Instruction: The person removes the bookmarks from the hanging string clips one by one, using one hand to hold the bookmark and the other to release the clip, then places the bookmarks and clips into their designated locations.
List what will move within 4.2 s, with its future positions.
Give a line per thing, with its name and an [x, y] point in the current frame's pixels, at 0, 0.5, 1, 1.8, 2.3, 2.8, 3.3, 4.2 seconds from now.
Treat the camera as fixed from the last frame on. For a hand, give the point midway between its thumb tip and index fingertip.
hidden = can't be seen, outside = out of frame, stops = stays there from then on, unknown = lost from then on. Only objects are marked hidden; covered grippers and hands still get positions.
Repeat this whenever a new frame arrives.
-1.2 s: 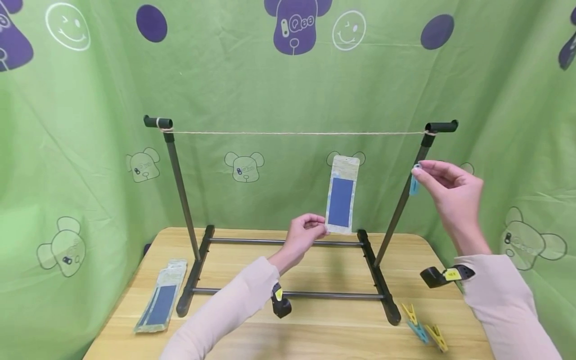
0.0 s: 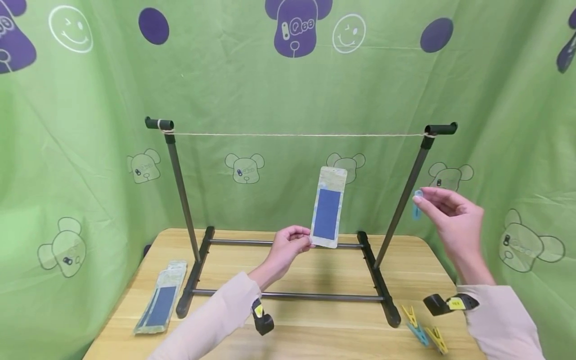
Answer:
blue bookmark in clear wrapper: [328, 208] [318, 211] [311, 218] [299, 228] [278, 232] [260, 237] [240, 242] [193, 263]
blue clothespin: [418, 205] [422, 216] [426, 227] [429, 247] [430, 254] [432, 262] [433, 268] [436, 285]
left hand: [325, 236] [315, 240] [307, 246] [294, 255] [273, 260] [257, 265] [237, 271] [193, 293]
right hand: [432, 196] [437, 206] [440, 215] [443, 235] [443, 243] [445, 249] [446, 255] [449, 271]

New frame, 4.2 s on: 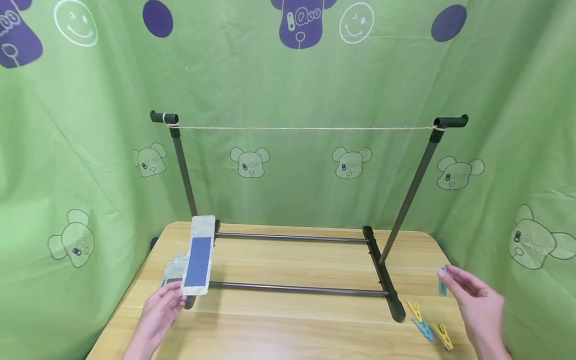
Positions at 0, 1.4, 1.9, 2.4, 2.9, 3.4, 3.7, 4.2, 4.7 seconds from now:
blue bookmark in clear wrapper: [199, 256] [169, 270] [168, 275] [166, 277] [165, 278] [167, 285] [167, 287] stops
blue clothespin: [442, 282] [442, 305] [443, 316] [442, 324] [442, 333] [441, 338] [440, 338] [437, 338] [436, 344]
left hand: [199, 286] [168, 297] [166, 300] [164, 302] [164, 303] [163, 307] [164, 309] stops
right hand: [456, 268] [452, 290] [451, 296] [449, 305] [450, 313] [448, 320] stops

